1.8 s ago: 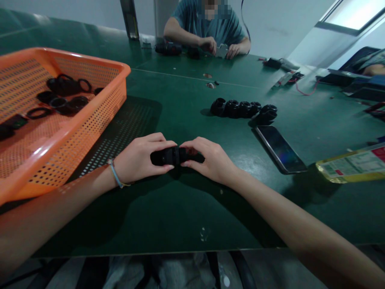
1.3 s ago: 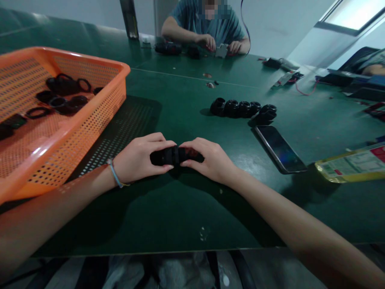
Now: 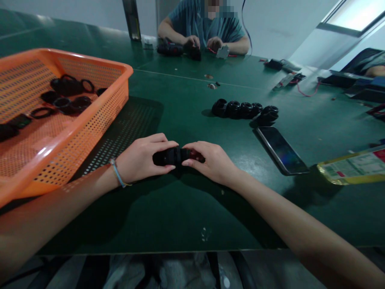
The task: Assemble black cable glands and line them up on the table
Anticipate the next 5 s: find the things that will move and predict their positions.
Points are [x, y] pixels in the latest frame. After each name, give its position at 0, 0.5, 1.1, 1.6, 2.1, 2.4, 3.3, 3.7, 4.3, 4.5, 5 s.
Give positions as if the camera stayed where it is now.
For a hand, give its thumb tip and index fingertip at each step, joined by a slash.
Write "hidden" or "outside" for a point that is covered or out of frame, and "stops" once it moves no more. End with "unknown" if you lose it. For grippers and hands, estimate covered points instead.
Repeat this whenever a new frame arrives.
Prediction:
left hand: [174, 163]/[179, 149] [173, 163]/[179, 149] [174, 163]/[180, 149] [173, 163]/[180, 149] [173, 163]/[180, 149] [174, 163]/[179, 148] [178, 164]/[180, 148] [177, 165]/[180, 149] [181, 165]/[182, 156] stops
right hand: [181, 162]/[181, 156] [180, 162]/[181, 156] [181, 161]/[182, 157] [180, 161]/[182, 157] [180, 160]/[182, 157] [178, 165]/[179, 152] [179, 164]/[178, 148] [179, 163]/[178, 149] [177, 169]/[179, 151] stops

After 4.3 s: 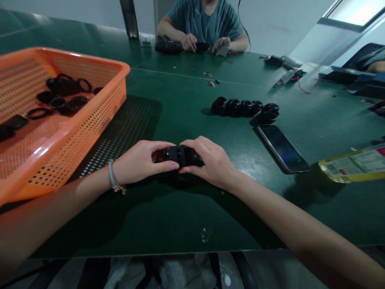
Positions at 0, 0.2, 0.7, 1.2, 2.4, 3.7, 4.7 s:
left hand: [180, 165]/[181, 155] [179, 166]/[178, 154] [180, 167]/[176, 154] [176, 168]/[175, 154] [179, 164]/[173, 161] [177, 161]/[174, 151] [177, 164]/[175, 154]

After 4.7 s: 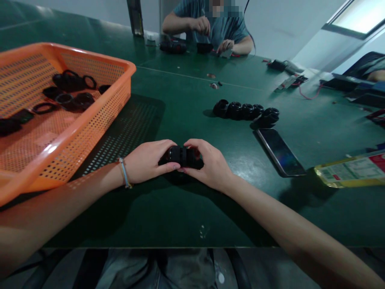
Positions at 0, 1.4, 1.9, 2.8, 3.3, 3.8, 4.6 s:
right hand: [179, 166]/[181, 150] [173, 167]/[178, 150] [172, 168]/[177, 151] [174, 168]/[174, 150] [177, 164]/[174, 146] [175, 164]/[175, 150] [176, 162]/[175, 153]

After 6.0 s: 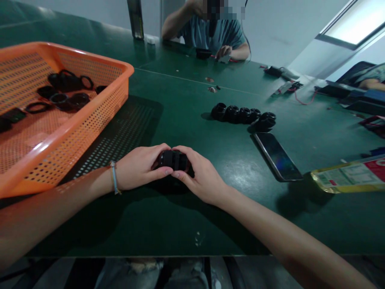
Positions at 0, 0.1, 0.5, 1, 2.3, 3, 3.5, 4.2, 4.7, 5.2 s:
black cable gland: [174, 161] [174, 160] [176, 159] [176, 160] [178, 156] [174, 156] [176, 151] [177, 142] stops
left hand: [172, 168]/[170, 159] [172, 167]/[169, 159] [176, 169]/[171, 156] [177, 169]/[170, 157] [176, 159]/[175, 156] [169, 135]/[166, 160] [169, 130]/[170, 155] [165, 129]/[172, 140] [171, 123]/[175, 141] [168, 127]/[173, 140]
right hand: [171, 170]/[170, 153] [171, 170]/[170, 152] [174, 167]/[172, 154] [176, 166]/[174, 156] [177, 165]/[177, 151] [172, 162]/[172, 147] [187, 139]/[178, 144] [190, 132]/[183, 138] [190, 129]/[183, 137] [188, 132]/[181, 139]

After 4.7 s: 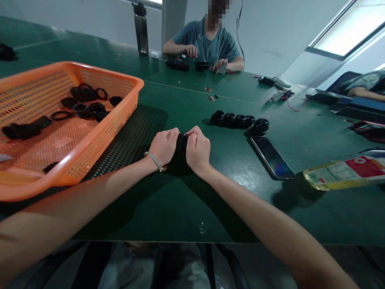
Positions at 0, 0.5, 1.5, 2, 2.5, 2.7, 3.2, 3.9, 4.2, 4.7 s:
left hand: [176, 128]/[180, 144] [174, 131]/[177, 143] [176, 126]/[174, 147] [168, 125]/[172, 147] [170, 124]/[173, 144] [169, 123]/[173, 145] [169, 126]/[173, 143] [171, 123]/[175, 143] [169, 126]/[174, 139] [171, 126]/[176, 139]
right hand: [193, 133]/[187, 140] [191, 136]/[185, 142] [186, 134]/[183, 138] [176, 144]/[177, 137] [177, 143]/[177, 136] [176, 146]/[177, 135] [178, 143]/[178, 139] [176, 145]/[177, 135] [178, 142]/[178, 139] [178, 141]/[179, 135]

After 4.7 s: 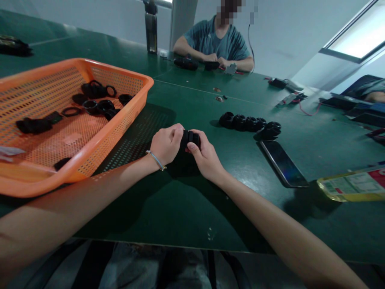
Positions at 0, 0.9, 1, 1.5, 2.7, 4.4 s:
left hand: [179, 126]/[183, 139] [178, 127]/[181, 136] [179, 127]/[180, 137] [181, 127]/[182, 137] [186, 131]/[182, 137] [183, 128]/[185, 137]
right hand: [186, 141]/[187, 135] [186, 143]/[185, 140] [186, 143]/[184, 141] [187, 140]/[186, 137] [190, 136]/[187, 145] [188, 140]/[187, 136]

